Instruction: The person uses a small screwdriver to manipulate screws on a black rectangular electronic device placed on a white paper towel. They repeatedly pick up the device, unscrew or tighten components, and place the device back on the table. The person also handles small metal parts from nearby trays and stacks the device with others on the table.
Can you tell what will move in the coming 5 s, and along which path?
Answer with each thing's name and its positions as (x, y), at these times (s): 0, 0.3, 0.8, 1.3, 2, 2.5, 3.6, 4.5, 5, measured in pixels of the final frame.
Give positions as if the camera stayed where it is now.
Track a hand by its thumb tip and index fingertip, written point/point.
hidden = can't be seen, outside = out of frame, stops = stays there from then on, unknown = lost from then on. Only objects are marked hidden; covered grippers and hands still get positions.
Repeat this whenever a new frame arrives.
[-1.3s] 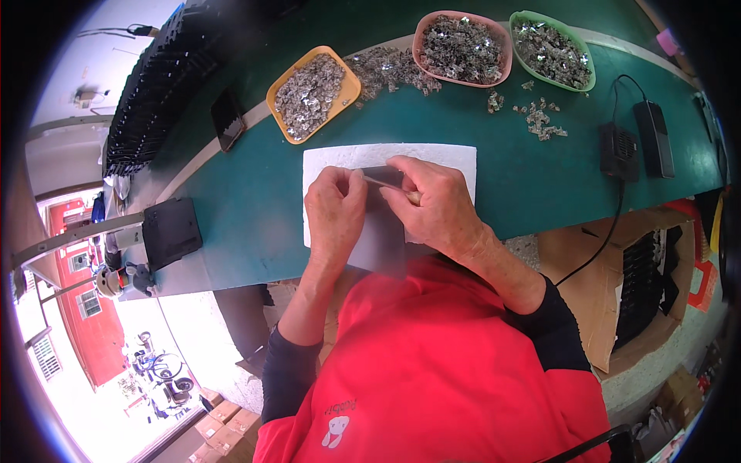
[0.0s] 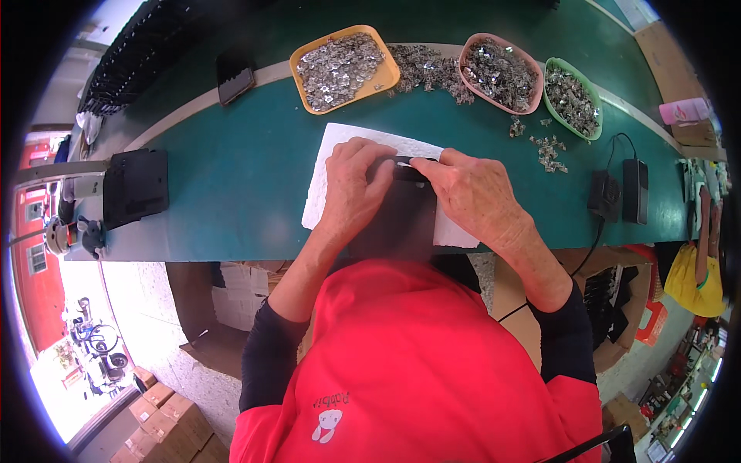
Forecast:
small screwdriver: (417, 166) (418, 163) (433, 160) (419, 166) stops

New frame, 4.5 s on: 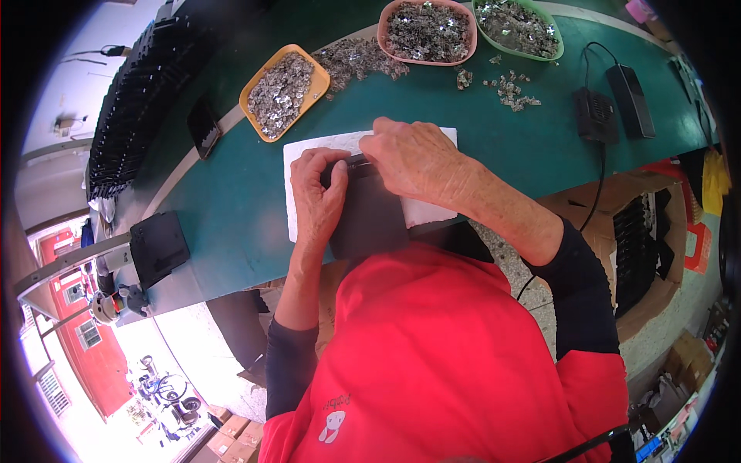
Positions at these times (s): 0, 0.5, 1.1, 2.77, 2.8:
small screwdriver: (373, 161) (375, 160) (354, 160) (375, 160) (374, 160)
right hand: (385, 163)/(378, 155) (385, 158)/(385, 154) (364, 166)/(367, 161) (395, 174)/(389, 168) (395, 174)/(390, 169)

